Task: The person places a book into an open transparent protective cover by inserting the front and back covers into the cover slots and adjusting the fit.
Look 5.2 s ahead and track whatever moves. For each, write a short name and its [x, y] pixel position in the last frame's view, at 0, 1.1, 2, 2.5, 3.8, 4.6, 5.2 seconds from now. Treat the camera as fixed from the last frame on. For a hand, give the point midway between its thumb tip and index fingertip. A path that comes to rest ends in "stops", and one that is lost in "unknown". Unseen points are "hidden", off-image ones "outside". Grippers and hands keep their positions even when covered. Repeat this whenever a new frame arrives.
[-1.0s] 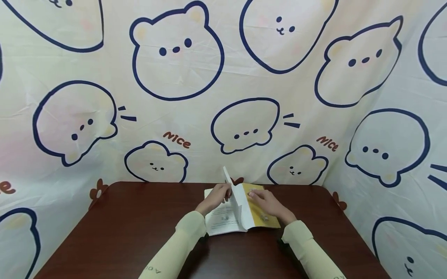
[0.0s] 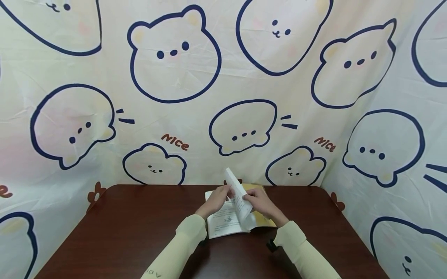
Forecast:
left hand: [227, 191] [199, 194] [204, 198] [212, 192] [230, 187] [207, 200] [199, 198]
right hand: [237, 198] [248, 194] [257, 199] [265, 207] [238, 189] [254, 193] [260, 204]

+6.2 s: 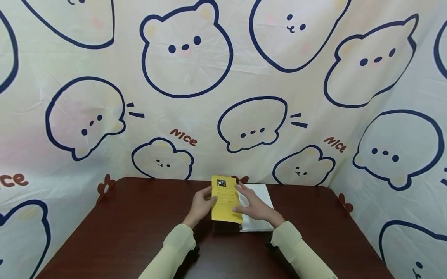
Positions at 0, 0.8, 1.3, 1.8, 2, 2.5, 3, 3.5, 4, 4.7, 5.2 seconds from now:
yellow paperback book: [241, 205] [242, 205] [245, 205] [246, 205] [245, 205] [245, 204] [247, 205] [250, 206] stops
transparent book cover: [225, 224] [225, 224] [220, 210] [221, 208] [220, 209] [219, 206] [220, 208] stops
left hand: [211, 191] [214, 185] [216, 201] [228, 213] [229, 216] [231, 217] [228, 220] [222, 216] unknown
right hand: [229, 197] [222, 199] [228, 201] [230, 202] [228, 203] [225, 198] [225, 201] [229, 205] [230, 208] [223, 212] [225, 210]

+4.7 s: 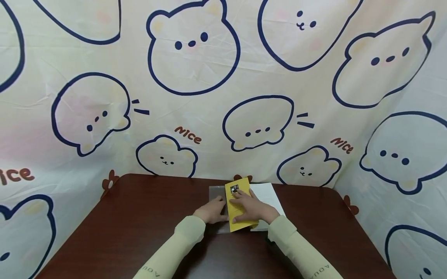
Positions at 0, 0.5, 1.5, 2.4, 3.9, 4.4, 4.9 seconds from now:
right hand: [226, 211] [229, 210] [232, 211] [231, 212] [226, 212] [226, 208] [234, 200]

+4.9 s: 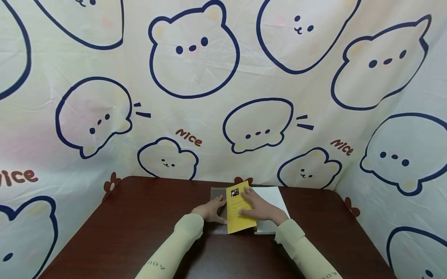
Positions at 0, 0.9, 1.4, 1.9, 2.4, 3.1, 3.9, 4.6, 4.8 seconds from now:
right hand: [235, 202] [240, 208] [238, 208] [234, 210] [233, 213] [232, 214] [240, 210] unknown

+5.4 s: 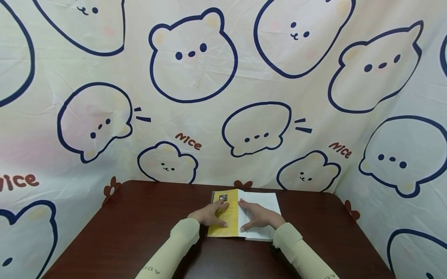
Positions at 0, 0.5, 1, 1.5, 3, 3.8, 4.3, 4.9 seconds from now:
yellow paperback book: [244, 215] [243, 215] [243, 215] [244, 215] [248, 212] [260, 216] stops
transparent book cover: [220, 214] [220, 214] [220, 214] [223, 214] [229, 205] [254, 211] [262, 212] [262, 216]
left hand: [224, 214] [226, 215] [226, 212] [213, 201] [217, 191] [249, 200] [251, 214] [256, 220]

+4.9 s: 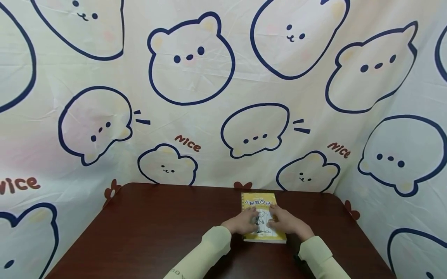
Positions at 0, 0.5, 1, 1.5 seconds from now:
yellow paperback book: [262, 217] [259, 217] [247, 217] [238, 215]
transparent book cover: [262, 217] [259, 217] [247, 217] [238, 215]
left hand: [255, 220] [252, 222] [240, 223] [230, 222]
right hand: [263, 216] [259, 218] [247, 217] [237, 216]

